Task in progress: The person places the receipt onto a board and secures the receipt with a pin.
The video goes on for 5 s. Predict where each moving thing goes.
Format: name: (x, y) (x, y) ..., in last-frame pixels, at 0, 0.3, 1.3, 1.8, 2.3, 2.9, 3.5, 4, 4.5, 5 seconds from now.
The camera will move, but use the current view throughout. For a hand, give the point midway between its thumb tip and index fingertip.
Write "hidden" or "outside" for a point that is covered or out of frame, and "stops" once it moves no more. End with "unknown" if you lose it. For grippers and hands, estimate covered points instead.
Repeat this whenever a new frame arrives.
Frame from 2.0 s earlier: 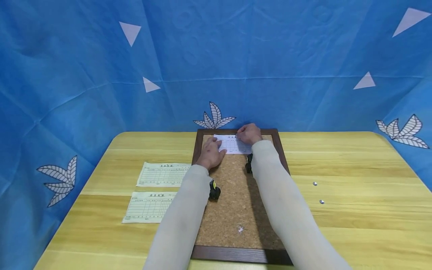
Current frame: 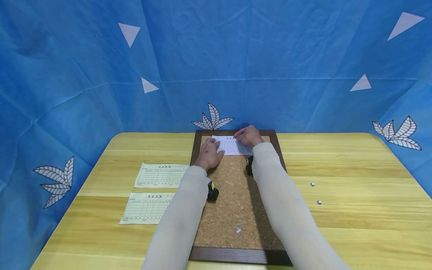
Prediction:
right hand: (239, 138) (239, 138) (239, 138) (239, 138) (238, 137) (250, 134) (259, 134) (266, 140) (274, 149) (279, 159)

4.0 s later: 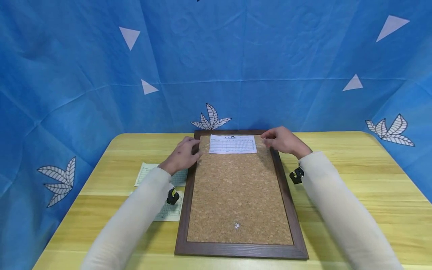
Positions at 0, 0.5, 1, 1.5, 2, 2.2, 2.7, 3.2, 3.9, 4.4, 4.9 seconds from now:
pale green receipt: (151, 171) (151, 171) (151, 171) (151, 171) (151, 171) (161, 176) (160, 174) (157, 167) (161, 163) (172, 162) (185, 163)
left hand: (203, 146) (187, 150) (171, 155) (155, 162) (151, 167) (151, 169) (147, 166) (142, 159) (144, 155) (155, 154) (165, 155)
right hand: (263, 139) (271, 147) (275, 157) (279, 165) (281, 173) (281, 174) (282, 175) (282, 175) (277, 171) (273, 167) (266, 165)

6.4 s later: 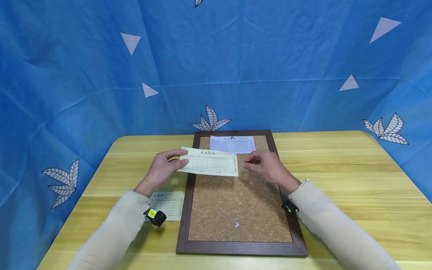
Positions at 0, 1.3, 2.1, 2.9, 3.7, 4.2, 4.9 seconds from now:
pale green receipt: (209, 163) (225, 160) (231, 157) (233, 156) (233, 156) (231, 155) (233, 158)
left hand: (190, 156) (206, 155) (211, 153) stops
right hand: (246, 165) (251, 160) (257, 157) (258, 156) (257, 156) (255, 155) (257, 158)

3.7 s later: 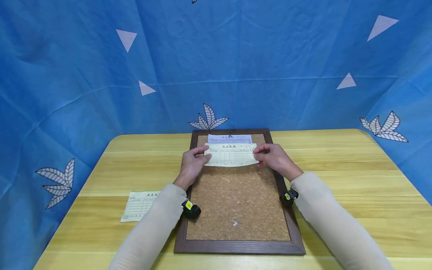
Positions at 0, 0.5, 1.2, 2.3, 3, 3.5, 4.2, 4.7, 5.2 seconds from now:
pale green receipt: (231, 155) (230, 154) (231, 157) (232, 161) (232, 164) stops
left hand: (212, 150) (210, 150) (212, 152) (212, 157) stops

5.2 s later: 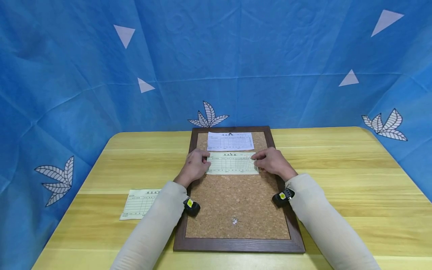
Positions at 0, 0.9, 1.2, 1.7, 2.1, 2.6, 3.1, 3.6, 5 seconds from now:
right hand: (255, 160) (255, 160) (255, 160) (262, 154) (272, 153) (283, 154) (293, 157) (302, 162) (303, 177)

